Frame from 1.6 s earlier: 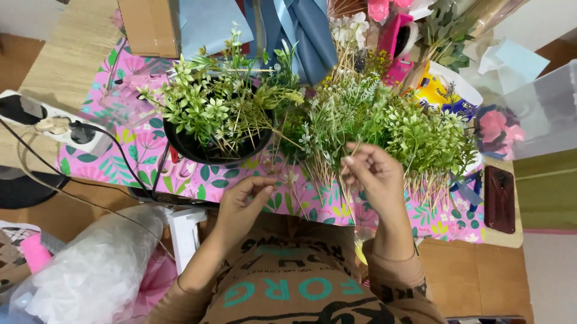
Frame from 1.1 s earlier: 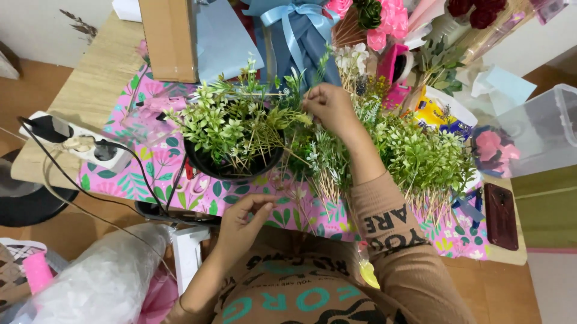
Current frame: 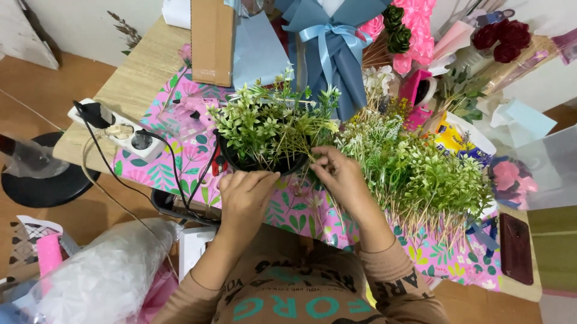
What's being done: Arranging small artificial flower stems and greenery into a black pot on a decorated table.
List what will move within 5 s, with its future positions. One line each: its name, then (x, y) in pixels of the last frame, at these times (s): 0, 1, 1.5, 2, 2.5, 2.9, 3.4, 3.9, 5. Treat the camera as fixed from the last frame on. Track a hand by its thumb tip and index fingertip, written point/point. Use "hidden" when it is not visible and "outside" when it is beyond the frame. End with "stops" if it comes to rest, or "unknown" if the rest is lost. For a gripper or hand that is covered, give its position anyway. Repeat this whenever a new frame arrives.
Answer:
black pot of greenery: (266, 140) (264, 139) (253, 136) (248, 142) (201, 132) (209, 137) (206, 138) (238, 137) (268, 134)
small daisy sprig: (323, 128) (315, 175) (406, 190) hidden hidden hidden hidden hidden hidden
short bright green sprig: hidden hidden hidden hidden (279, 98) (300, 102) (331, 110) (369, 118) (428, 206)
left hand: (272, 180)/(278, 176) (274, 177)/(279, 174) (257, 175)/(267, 171) (245, 178)/(250, 176) (209, 177)/(214, 175) (212, 184)/(218, 182) (208, 186)/(213, 183) (234, 179)/(243, 175) (272, 169)/(278, 169)
right hand: (312, 170)/(313, 154) (353, 194)/(354, 182) (398, 205)/(405, 198) (392, 203)/(401, 190) (346, 140)/(342, 133) (273, 112)/(275, 111) (267, 110)/(275, 109) (360, 133)/(371, 136) (413, 207)/(428, 207)

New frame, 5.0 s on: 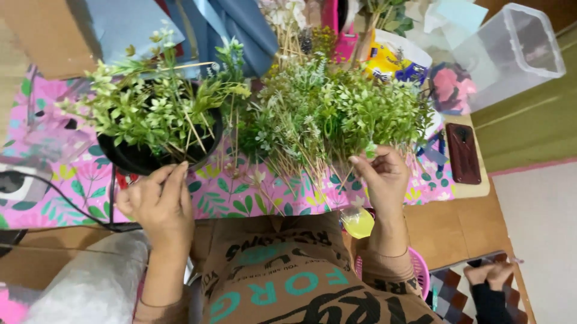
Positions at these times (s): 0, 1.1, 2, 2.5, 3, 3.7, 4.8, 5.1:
black pot of greenery: (160, 129) (141, 134) (168, 143) stops
thin lavender sprig: hidden hidden (121, 94) (149, 82) (114, 60) (88, 80) (456, 117) (431, 121)
white blossom sprig: (166, 43) (166, 43) (166, 43) (174, 43) (184, 42) (115, 72) (111, 137) (100, 155)
left hand: (180, 171)/(188, 168) (150, 183)/(164, 177) (187, 192)/(192, 188) (179, 195)/(194, 189) (186, 195)/(194, 187) (178, 133)/(161, 139) (167, 147)/(147, 157) (164, 148)/(149, 161)
right hand: (353, 157)/(368, 152) (232, 89)/(233, 79) (177, 103)/(176, 97) (188, 91)/(191, 90) (181, 89)/(175, 75) (181, 125)/(178, 113) (422, 154)/(431, 149) (427, 155)/(432, 151)

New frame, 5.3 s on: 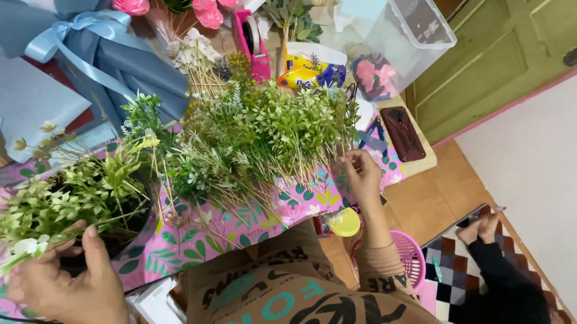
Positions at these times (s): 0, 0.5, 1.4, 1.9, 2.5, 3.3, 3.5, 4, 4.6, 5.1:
black pot of greenery: (86, 221) (86, 221) (86, 221) (86, 221) (86, 221) (81, 229) (81, 236) (55, 270) (50, 267) (48, 254)
white blossom sprig: (34, 247) (5, 269) (146, 231) (177, 216) (206, 197) hidden hidden hidden hidden hidden
light green feathery sprig: (124, 164) (124, 164) (124, 164) (124, 164) (124, 164) (124, 164) (124, 164) (115, 182) (99, 165) (151, 88)
left hand: (88, 227)/(66, 259) (74, 238)/(63, 255) (158, 233)/(159, 223) (205, 221)/(199, 199) (212, 213)/(189, 184) (107, 282)/(82, 278) (100, 282)/(102, 284) (65, 320)/(93, 306) (64, 317)/(87, 309) (62, 301)/(72, 289)
right hand: (341, 159)/(344, 157) (343, 162)/(351, 147) (195, 245)/(191, 236) (214, 241)/(207, 241) (236, 198)/(231, 186) (231, 183)/(236, 176) (182, 208)/(178, 201) (92, 251)/(87, 259) (63, 241)/(48, 248) (145, 159)/(128, 159)

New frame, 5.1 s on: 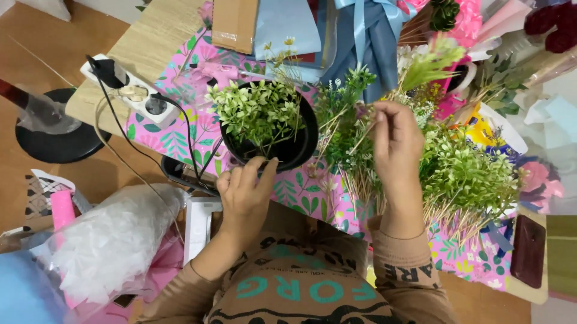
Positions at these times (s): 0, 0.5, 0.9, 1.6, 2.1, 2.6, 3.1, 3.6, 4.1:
light green feathery sprig: (424, 70) (351, 83) stops
tiny green leaf piece: hidden hidden hidden (240, 140) (237, 139) (305, 112) (359, 146) (339, 150) hidden
left hand: (263, 164)/(273, 162) (274, 172)/(274, 159) (267, 172)/(266, 167) (269, 176)/(271, 181) (265, 178)/(269, 181) (274, 176)/(274, 171) (274, 174)/(274, 172) (276, 178)/(278, 179) (283, 182)/(288, 179)
right hand: (385, 115)/(376, 107) (328, 118)/(327, 105) (320, 130)/(319, 122) (252, 142)/(245, 139) (249, 147)/(242, 146) (311, 125)/(308, 108) (356, 173)/(361, 155) (341, 162)/(338, 149) (275, 142)/(270, 131)

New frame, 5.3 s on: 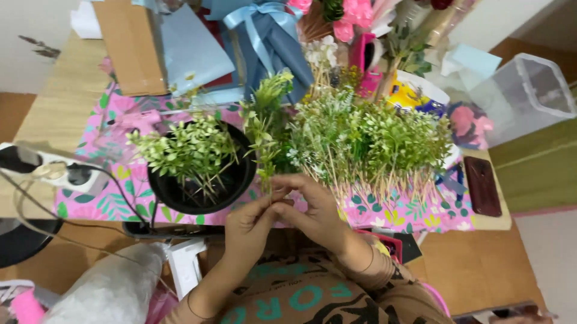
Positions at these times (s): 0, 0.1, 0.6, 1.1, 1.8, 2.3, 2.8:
black pot of greenery: (200, 167) (200, 167) (200, 167) (200, 167) (201, 162) (208, 160) (214, 155)
slender yellow-green sprig: (264, 155) (295, 164) (358, 159) hidden hidden hidden hidden
sparse yellow flower sprig: (185, 90) (185, 90) (185, 90) (185, 90) (188, 91) (212, 59) (363, 89)
left hand: (279, 206)/(285, 194) (298, 205)/(305, 210) (323, 226)/(331, 216) (271, 223)/(276, 214) (212, 209)/(211, 200) (213, 202)/(215, 198) (228, 206)/(219, 193)
right hand: (278, 205)/(278, 178) (296, 201)/(291, 194) (362, 187)/(364, 179) (377, 178)/(380, 170) (215, 112)/(211, 89) (234, 86)/(239, 64) (342, 98)/(353, 83)

